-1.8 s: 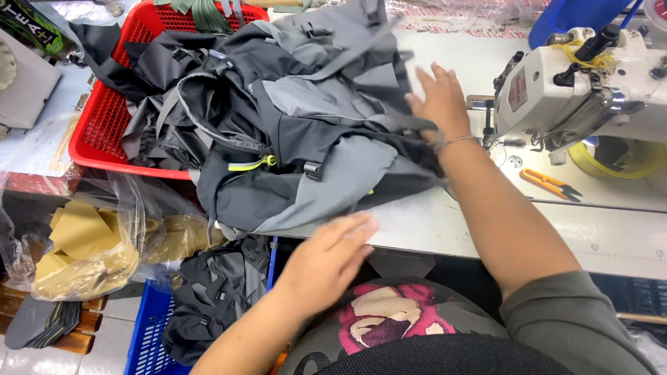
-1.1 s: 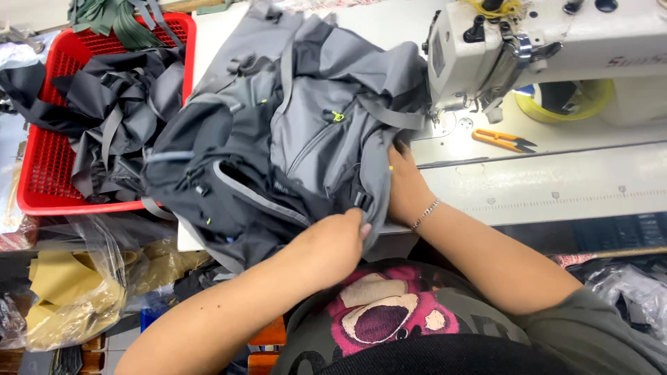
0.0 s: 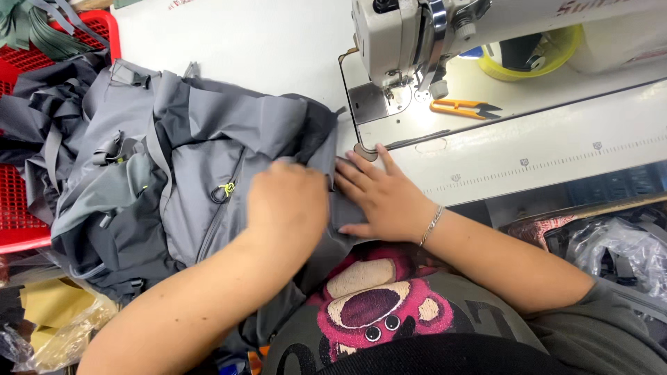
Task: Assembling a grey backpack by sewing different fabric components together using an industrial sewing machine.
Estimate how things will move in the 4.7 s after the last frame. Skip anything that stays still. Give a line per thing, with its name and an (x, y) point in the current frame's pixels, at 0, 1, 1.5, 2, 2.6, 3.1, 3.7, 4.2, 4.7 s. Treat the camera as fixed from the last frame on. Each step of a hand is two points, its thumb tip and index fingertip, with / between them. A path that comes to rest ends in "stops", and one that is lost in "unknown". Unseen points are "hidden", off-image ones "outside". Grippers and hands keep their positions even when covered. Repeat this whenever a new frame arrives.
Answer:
grey backpack body: (198, 193) (219, 180) (249, 179) (251, 169) (244, 168) (244, 169) (244, 170) (247, 165) (243, 162)
short grey webbing strap with buckle: hidden hidden hidden hidden hidden hidden hidden (430, 138) (393, 122)
left hand: (308, 187)/(304, 193) (340, 121)/(327, 78) (371, 134)/(373, 108) (379, 127)/(387, 108) (376, 131)/(389, 119) (373, 132)/(387, 119) (373, 121)/(382, 111) (376, 122)/(387, 107) (380, 144)/(391, 114)
right hand: (343, 230)/(334, 175) (363, 166)/(345, 161) (411, 182)/(378, 171) (408, 183)/(376, 171) (513, 78)/(521, 45) (551, 32)/(556, 45) (533, 44)/(537, 65) (462, 131)/(448, 127) (405, 114)/(397, 108)

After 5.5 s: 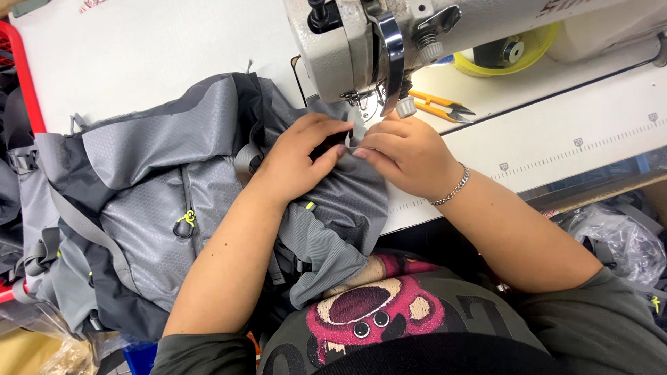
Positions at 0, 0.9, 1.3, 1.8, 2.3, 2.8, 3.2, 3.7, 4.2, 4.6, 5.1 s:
short grey webbing strap with buckle: (350, 141) (356, 141) (355, 142) (353, 145) (350, 143) (349, 139) (348, 135) (345, 122) (349, 136) (344, 121) (344, 116)
left hand: (344, 145)/(351, 123) (347, 153)/(345, 137) (345, 154)/(349, 141) (342, 150)/(351, 142) (342, 155)/(345, 143) (336, 140)/(342, 124) (336, 136)/(333, 124) (339, 125)/(343, 109) (335, 139)/(336, 123) (331, 122)/(331, 116) (329, 112)/(330, 107)
right hand: (357, 147)/(359, 148) (357, 138)/(355, 134) (368, 132)/(361, 129) (362, 135)/(368, 131) (367, 125)/(366, 126) (364, 132)/(369, 129) (371, 180)/(347, 178) (384, 175)/(360, 178) (371, 134)/(364, 125) (378, 143)/(364, 144) (377, 149)/(361, 148)

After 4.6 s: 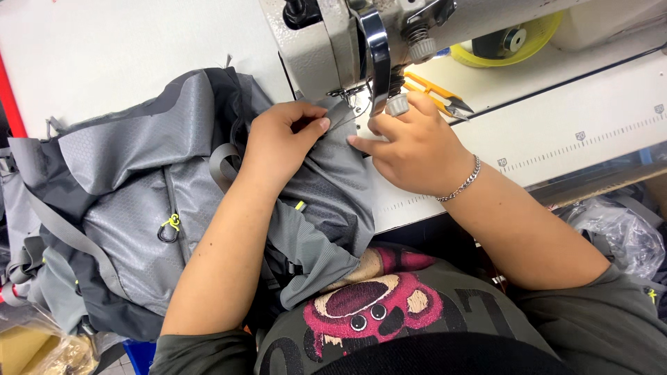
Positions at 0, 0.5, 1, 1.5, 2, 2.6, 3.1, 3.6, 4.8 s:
left hand: (323, 120)/(323, 112) (321, 109)/(322, 103) (321, 113)/(326, 106) (323, 127)/(324, 121) (324, 115)/(328, 108) (326, 113)/(328, 105) (328, 114)/(328, 103) (324, 117)/(334, 109) (333, 118)/(342, 113)
right hand: (373, 143)/(358, 143) (371, 148)/(355, 147) (372, 147)/(353, 147) (374, 155)/(357, 157) (375, 153)/(359, 156) (376, 152)/(359, 154) (380, 116)/(360, 120) (379, 118)/(359, 119) (375, 125)/(361, 123)

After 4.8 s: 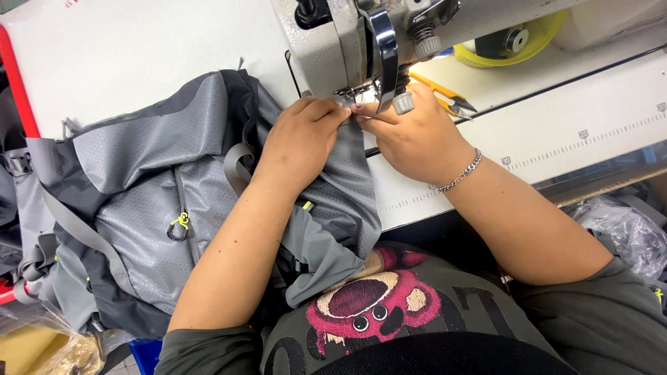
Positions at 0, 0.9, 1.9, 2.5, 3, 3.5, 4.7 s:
left hand: (336, 117)/(345, 112) (335, 117)/(343, 112) (339, 118)/(345, 115) (339, 117)/(343, 115) (333, 121)/(346, 108) (340, 110)/(341, 109) (325, 95)/(322, 101)
right hand: (377, 124)/(364, 122) (378, 126)/(362, 122) (379, 126)/(365, 123) (383, 126)/(366, 121) (395, 112)/(376, 116) (366, 156)/(357, 149) (370, 145)/(348, 131)

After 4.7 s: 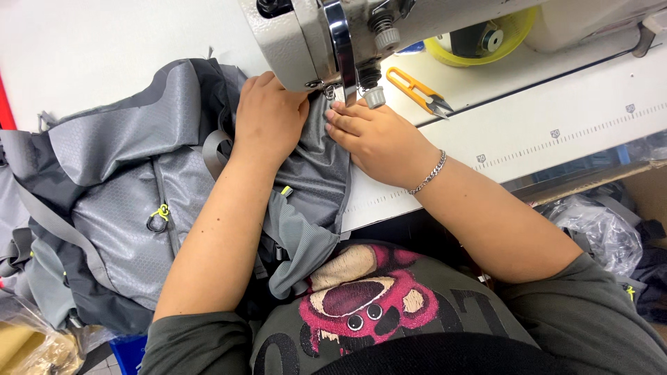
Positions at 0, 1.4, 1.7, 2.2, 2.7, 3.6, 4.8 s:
grey backpack body: (170, 200) (161, 197) (165, 196) (169, 197) (158, 213) (101, 343) outside
left hand: (303, 93)/(301, 98) (314, 112)/(323, 107) (313, 112)/(322, 107) (306, 97)/(318, 93) (306, 103)/(312, 92) (143, 326)/(89, 337) outside
right hand: (347, 142)/(325, 129) (344, 156)/(329, 150) (344, 159)/(329, 153) (346, 153)/(329, 143) (352, 146)/(326, 137) (188, 303)/(162, 267) outside

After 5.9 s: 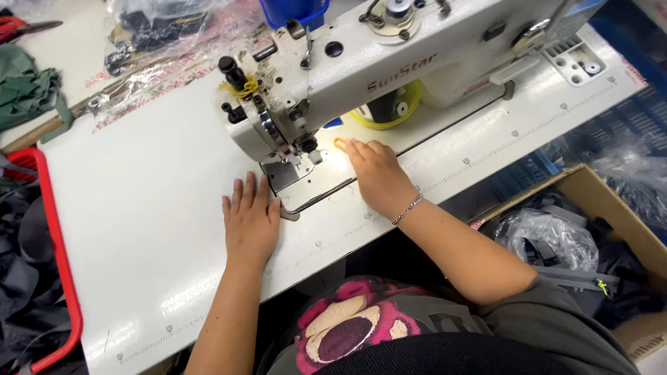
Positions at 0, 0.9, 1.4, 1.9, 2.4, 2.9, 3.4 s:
orange thread snips: (343, 145) (419, 128) (418, 138) stops
dark grey fabric panel with strap: hidden hidden hidden outside outside outside (124, 272)
left hand: (277, 198)/(265, 178) (277, 200)/(265, 182) (235, 244)/(227, 217) (42, 309)/(4, 306) (36, 265)/(37, 265) (106, 223)/(111, 216) (206, 288)/(213, 272)
right hand: (358, 166)/(348, 147) (427, 143)/(427, 134) (315, 241)/(303, 226) (209, 280)/(200, 232) (203, 282)/(197, 232) (206, 276)/(199, 227) (219, 251)/(211, 233)

